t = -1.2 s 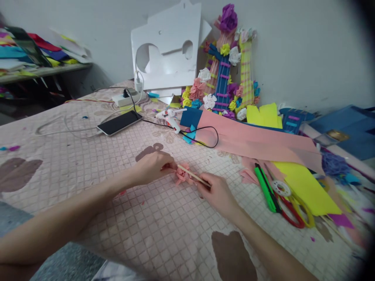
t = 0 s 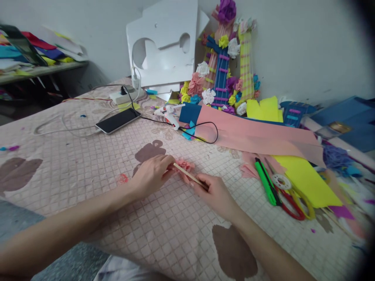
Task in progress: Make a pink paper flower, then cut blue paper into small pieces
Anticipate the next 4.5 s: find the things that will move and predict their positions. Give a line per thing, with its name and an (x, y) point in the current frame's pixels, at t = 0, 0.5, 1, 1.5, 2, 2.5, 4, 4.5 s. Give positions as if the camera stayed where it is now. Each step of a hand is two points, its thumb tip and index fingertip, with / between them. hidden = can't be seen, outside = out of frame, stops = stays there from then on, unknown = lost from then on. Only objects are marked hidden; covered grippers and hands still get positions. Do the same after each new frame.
thin wooden stick: (196, 180) (203, 177) (205, 173) (198, 171) (194, 181) (193, 182) hidden hidden
left hand: (172, 169)/(173, 168) (185, 185)/(187, 181) (181, 179)/(183, 179) (171, 168)/(169, 171) (182, 187)/(181, 178) (181, 180)/(181, 181) (180, 184)/(183, 183) (180, 184)/(181, 184)
right hand: (192, 183)/(193, 191) (198, 179)/(197, 184) (201, 175)/(200, 178) (196, 175)/(195, 177) (197, 182)/(194, 183) (193, 185)/(192, 180) (187, 185)/(185, 185) (188, 186)/(183, 186)

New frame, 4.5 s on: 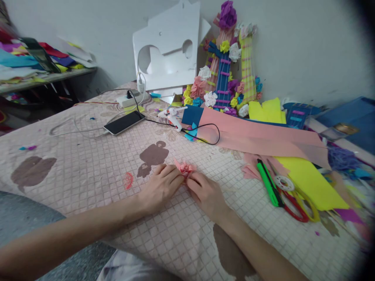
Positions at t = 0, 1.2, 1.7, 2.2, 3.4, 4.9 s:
pink paper flower: (185, 169) (186, 172) (186, 172) (186, 172) (179, 170) (164, 160)
white hot glue gun: (171, 119) (171, 119) (171, 119) (171, 119) (171, 119) (197, 163)
left hand: (182, 183)/(183, 183) (181, 181)/(180, 183) (180, 181)/(179, 184) (181, 181)/(179, 184) (175, 174)/(174, 175) (156, 166)/(158, 166)
right hand: (190, 185)/(185, 185) (190, 183)/(187, 185) (189, 184)/(185, 184) (191, 185)/(186, 186) (238, 181)/(236, 177) (198, 176)/(197, 175)

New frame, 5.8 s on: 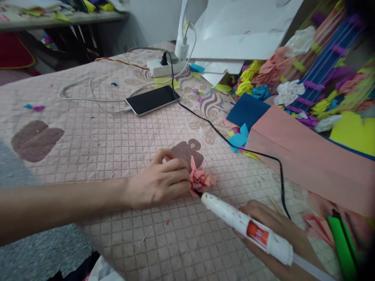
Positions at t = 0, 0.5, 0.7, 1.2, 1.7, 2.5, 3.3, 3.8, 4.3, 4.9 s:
pink paper flower: (201, 179) (201, 179) (201, 179) (201, 176) (203, 178) (207, 173) stops
white hot glue gun: (246, 225) (243, 220) (245, 221) (254, 224) (267, 228) (283, 223) (238, 116) (226, 111) (229, 110) (230, 111)
left hand: (189, 186)/(190, 188) (191, 187)/(190, 187) (190, 186)/(190, 187) (195, 188)/(193, 186) (200, 188)/(199, 177) (205, 185)/(215, 158) (201, 181)/(212, 157) stops
right hand: (243, 228)/(238, 227) (243, 226)/(243, 230) (245, 227)/(245, 229) (245, 227)/(245, 226) (249, 230)/(252, 231) (259, 226)/(263, 234) (229, 125)/(227, 125) (219, 122)/(223, 116) (225, 122)/(229, 116) (238, 128)/(250, 115)

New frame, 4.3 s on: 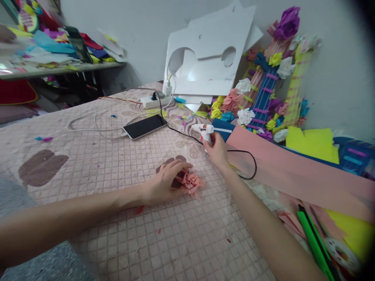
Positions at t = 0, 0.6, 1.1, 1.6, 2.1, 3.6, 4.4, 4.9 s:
pink paper flower: (191, 182) (191, 182) (194, 183) (192, 183) (192, 184) (194, 184) (197, 185) (229, 212)
left hand: (189, 191)/(192, 169) (188, 191)/(192, 170) (189, 191)/(193, 169) (191, 192)/(193, 169) (190, 191)/(194, 169) (188, 191)/(193, 168) (191, 191)/(195, 169) (218, 215)/(227, 191)
right hand: (204, 141)/(206, 136) (213, 144)/(219, 134) (208, 184)/(208, 170) (201, 194)/(194, 192) (203, 187)/(195, 182) (277, 180)/(283, 176) (202, 193)/(203, 176) (231, 217)/(232, 203)

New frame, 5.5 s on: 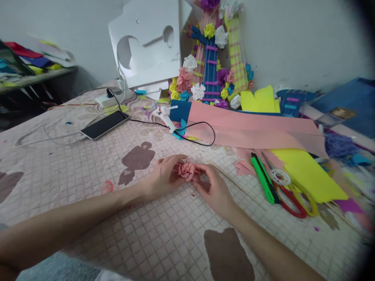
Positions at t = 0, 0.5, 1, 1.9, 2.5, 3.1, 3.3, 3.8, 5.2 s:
pink paper flower: (187, 171) (185, 171) (184, 171) (184, 171) (181, 168) (179, 172) (178, 168) stops
thin wooden stick: (240, 190) (240, 190) (240, 190) (213, 184) (194, 180) (204, 171) (202, 174) (193, 181) (183, 180)
left hand: (185, 178)/(187, 160) (185, 183)/(186, 159) (173, 168)/(178, 151) (166, 155)/(170, 151) (169, 162)/(179, 158) (182, 190)/(169, 186) (175, 178)/(171, 182) (170, 175)/(171, 174) (179, 179)/(178, 180)
right hand: (198, 181)/(194, 167) (198, 180)/(194, 168) (212, 170)/(211, 164) (224, 168)/(224, 168) (197, 182)/(196, 182) (211, 174)/(210, 176) (208, 177)/(206, 177) (201, 181)/(199, 182) (184, 181)/(184, 181)

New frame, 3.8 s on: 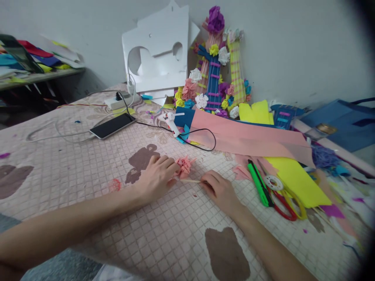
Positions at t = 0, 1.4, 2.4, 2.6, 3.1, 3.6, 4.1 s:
pink paper flower: (184, 166) (184, 167) (182, 171) (182, 172) (180, 174) stops
thin wooden stick: (196, 182) (187, 180) hidden hidden hidden hidden hidden
left hand: (175, 176)/(176, 175) (184, 180)/(183, 181) (180, 183)/(179, 185) (180, 183)/(178, 186) (179, 183)/(175, 184) stops
right hand: (203, 183)/(201, 184) (188, 182)/(188, 183) (187, 185)/(184, 185) stops

